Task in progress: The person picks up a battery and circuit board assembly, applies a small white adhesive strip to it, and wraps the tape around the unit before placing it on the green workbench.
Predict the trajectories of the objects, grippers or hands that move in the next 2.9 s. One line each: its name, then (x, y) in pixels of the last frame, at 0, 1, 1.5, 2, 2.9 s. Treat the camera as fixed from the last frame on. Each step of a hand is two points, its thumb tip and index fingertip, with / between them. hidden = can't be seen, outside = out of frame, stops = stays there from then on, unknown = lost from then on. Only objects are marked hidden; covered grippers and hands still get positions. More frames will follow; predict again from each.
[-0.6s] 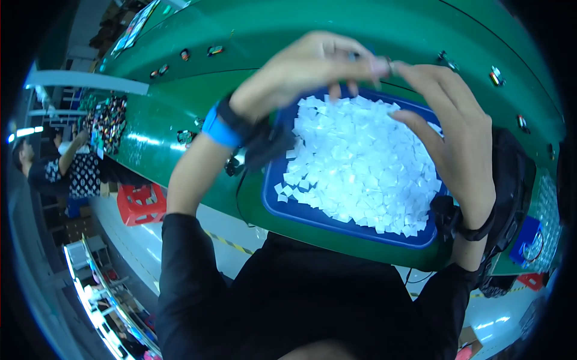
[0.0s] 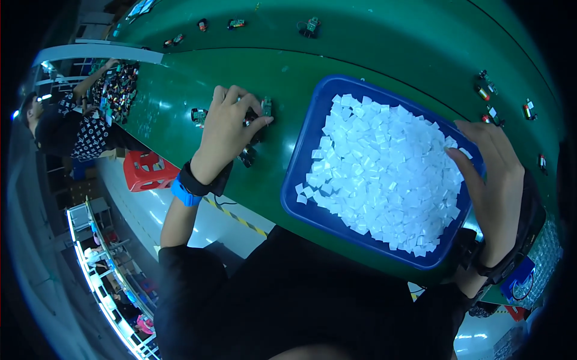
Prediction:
battery and circuit board assembly with red cap: (266, 108) (284, 97) (422, 124) (496, 205) (464, 158)
left hand: (270, 123)/(253, 110) (278, 105)/(275, 88) (381, 135)/(393, 118) (457, 203)/(504, 141) (452, 184)/(456, 137)
right hand: (455, 151)/(467, 127) (450, 175)/(463, 150) (438, 186)/(459, 165) (483, 210)/(498, 231) (481, 167)/(494, 150)

